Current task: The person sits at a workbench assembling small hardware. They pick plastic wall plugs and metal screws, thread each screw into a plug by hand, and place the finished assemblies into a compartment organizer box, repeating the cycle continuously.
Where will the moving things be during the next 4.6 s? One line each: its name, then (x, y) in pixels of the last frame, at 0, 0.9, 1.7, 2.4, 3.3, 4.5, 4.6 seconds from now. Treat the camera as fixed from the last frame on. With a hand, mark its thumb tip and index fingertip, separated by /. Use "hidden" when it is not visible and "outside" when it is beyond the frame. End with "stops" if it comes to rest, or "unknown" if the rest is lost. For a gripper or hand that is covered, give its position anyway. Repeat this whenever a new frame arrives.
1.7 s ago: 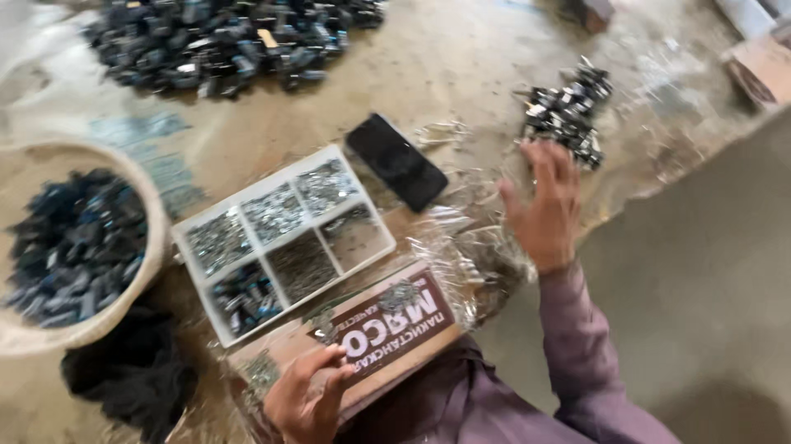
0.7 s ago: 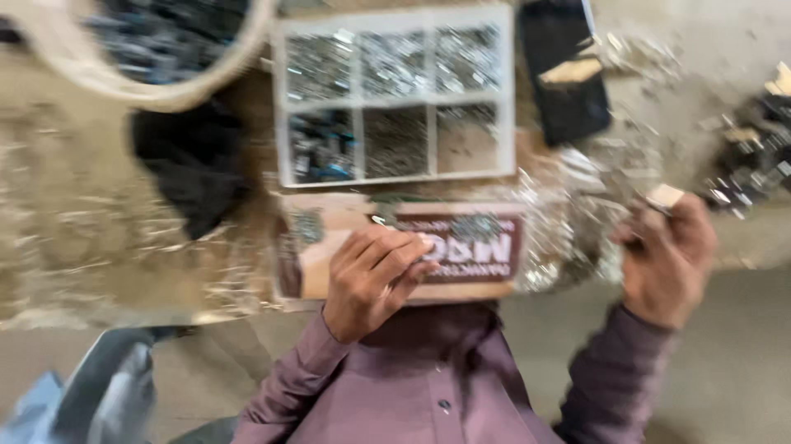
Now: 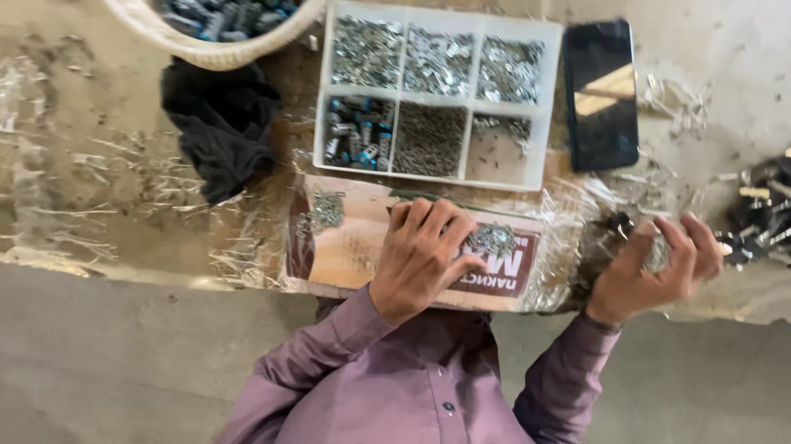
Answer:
grey slotted cylinder plug with blue cap: hidden hidden (416, 132) (422, 134) (430, 139) (423, 127) (422, 128)
left hand: (485, 264)/(466, 230) (333, 141)/(333, 119) (416, 160)/(410, 110) (426, 151)/(416, 109) (435, 160)/(423, 121) (425, 146)/(412, 103) (424, 147)/(411, 106)
right hand: (649, 219)/(660, 221) (476, 236)/(491, 233) (474, 137)/(487, 112) (450, 131)/(447, 137) (446, 136)/(444, 141) (444, 113)/(451, 107) (437, 122)/(451, 106)

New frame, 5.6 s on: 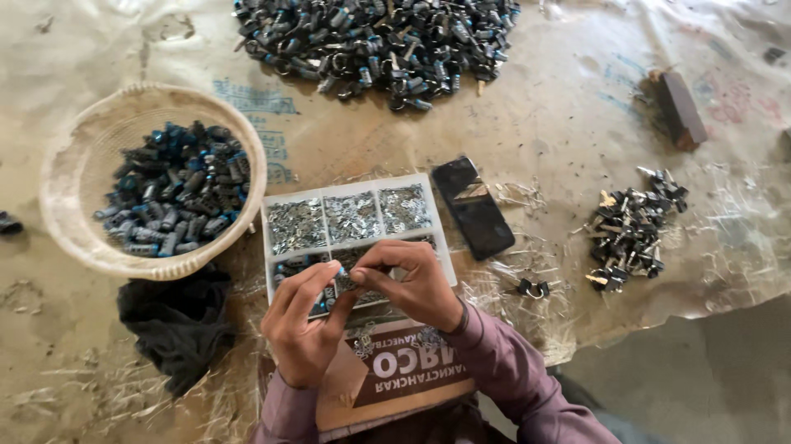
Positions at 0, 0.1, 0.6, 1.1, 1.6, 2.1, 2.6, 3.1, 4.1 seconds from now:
grey slotted cylinder plug with blue cap: (344, 279) (343, 277) (347, 278) (348, 280) (341, 286) (344, 282) (348, 283) (350, 282) (361, 278)
left hand: (352, 289)/(332, 265) (353, 288)/(334, 264) (353, 285)/(342, 262) (350, 288)/(340, 264) (347, 291)/(333, 274) (350, 288)/(335, 271) (350, 289)/(342, 272) (351, 288)/(344, 272) (365, 285)/(352, 262)
right hand: (355, 276)/(357, 273) (357, 276)/(357, 274) (360, 280)/(361, 275) (359, 280)/(359, 274) (354, 286)/(355, 280) (356, 285)/(356, 279) (360, 281)/(359, 277) (361, 284)/(360, 276) (377, 269)/(374, 268)

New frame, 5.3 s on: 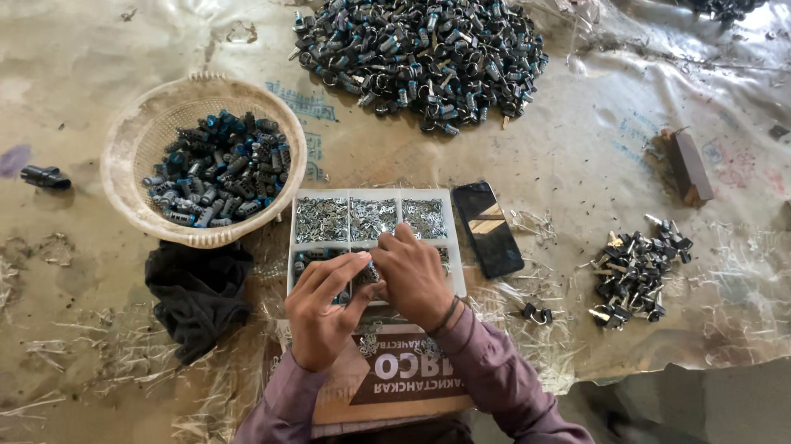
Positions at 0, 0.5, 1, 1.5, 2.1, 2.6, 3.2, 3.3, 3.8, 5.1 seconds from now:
right hand: (375, 278)/(376, 261) (377, 267)/(379, 265) (381, 280)/(380, 271) (382, 281)/(382, 274) (384, 280)/(385, 274) (392, 279)/(391, 275) (390, 278)/(391, 273) (390, 284)/(391, 275) (385, 259)/(385, 255) (387, 254)/(390, 251)

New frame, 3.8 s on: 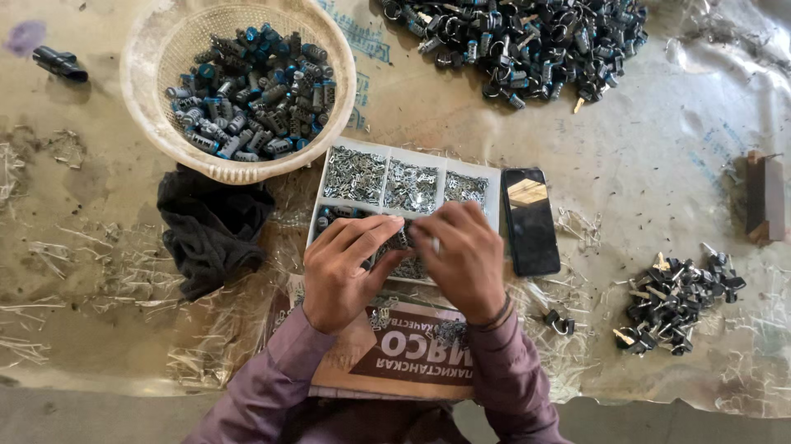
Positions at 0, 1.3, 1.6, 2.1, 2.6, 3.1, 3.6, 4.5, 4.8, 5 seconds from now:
grey slotted cylinder plug with blue cap: (402, 236) (401, 237) (403, 242) (408, 245) (407, 245) (411, 245) (406, 239) (404, 251) (396, 272) (383, 274)
left hand: (402, 250)/(397, 220) (403, 251)/(397, 223) (407, 252)/(399, 224) (409, 253)/(407, 225) (411, 253)/(404, 224) (412, 257)/(407, 227) (411, 252)/(401, 220) (413, 264)/(399, 232) (405, 287)/(394, 254) (391, 289)/(381, 256)
right hand: (414, 233)/(416, 229) (419, 228)/(423, 226) (420, 237)/(425, 240) (419, 239)/(421, 235) (426, 235)/(424, 236) (427, 242)/(435, 235) (433, 232)/(437, 229) (434, 245)/(437, 234) (405, 287)/(408, 260) (398, 290)/(395, 266)

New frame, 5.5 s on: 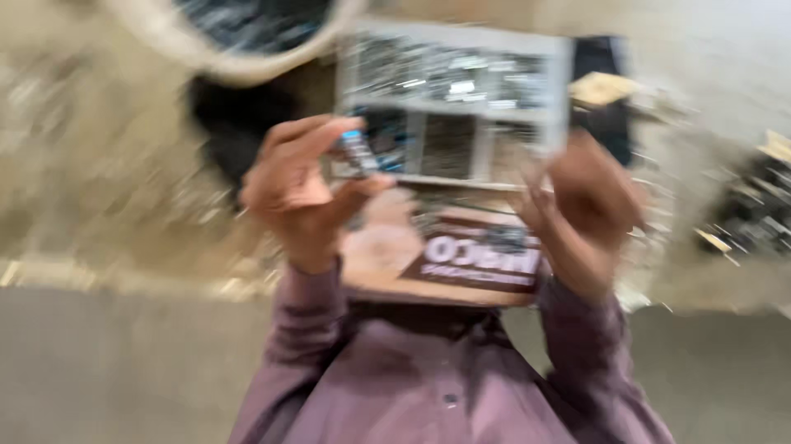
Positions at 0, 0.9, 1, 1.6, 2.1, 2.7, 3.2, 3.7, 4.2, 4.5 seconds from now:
grey slotted cylinder plug with blue cap: (358, 152) (373, 258) (393, 270) (423, 265) (422, 277) (410, 276) (421, 277) (429, 280) (433, 283) (434, 285)
left hand: (387, 178)/(344, 128) (375, 275)/(359, 238) (391, 285)/(385, 248) (421, 289)/(412, 249) (421, 298)/(417, 260) (413, 295)/(405, 262) (427, 296)/(414, 258) (432, 298)/(417, 262) (437, 305)/(427, 266) (436, 308)/(429, 271)
right hand: (519, 206)/(533, 192) (426, 305)/(419, 298) (434, 301)/(437, 296) (440, 268)/(449, 267) (443, 268)/(446, 266) (440, 272)/(446, 262) (456, 265)/(463, 263) (457, 269)/(466, 267) (452, 275)/(462, 276) (464, 281)/(469, 255)

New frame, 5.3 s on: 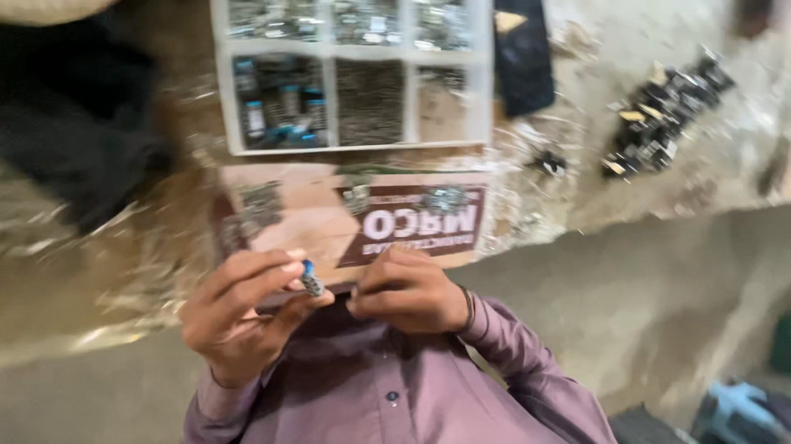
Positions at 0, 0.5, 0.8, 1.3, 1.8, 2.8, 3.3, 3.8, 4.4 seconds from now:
grey slotted cylinder plug with blue cap: (310, 279) (381, 269) (387, 271) (384, 263) (238, 257) (378, 251) (379, 244) (393, 259) (404, 254)
left hand: (326, 292)/(294, 266) (381, 287)/(369, 256) (388, 292)/(378, 255) (387, 285)/(380, 249) (256, 280)/(213, 244) (380, 273)/(371, 234) (380, 259)/(370, 232) (397, 276)/(386, 244) (399, 270)/(406, 241)
right hand: (376, 308)/(357, 299) (419, 268)/(419, 261) (405, 261)/(405, 253) (403, 258)/(405, 245) (295, 260)/(298, 198) (387, 268)/(390, 258) (421, 250)/(430, 242) (405, 259)/(412, 254) (400, 259)/(407, 236)

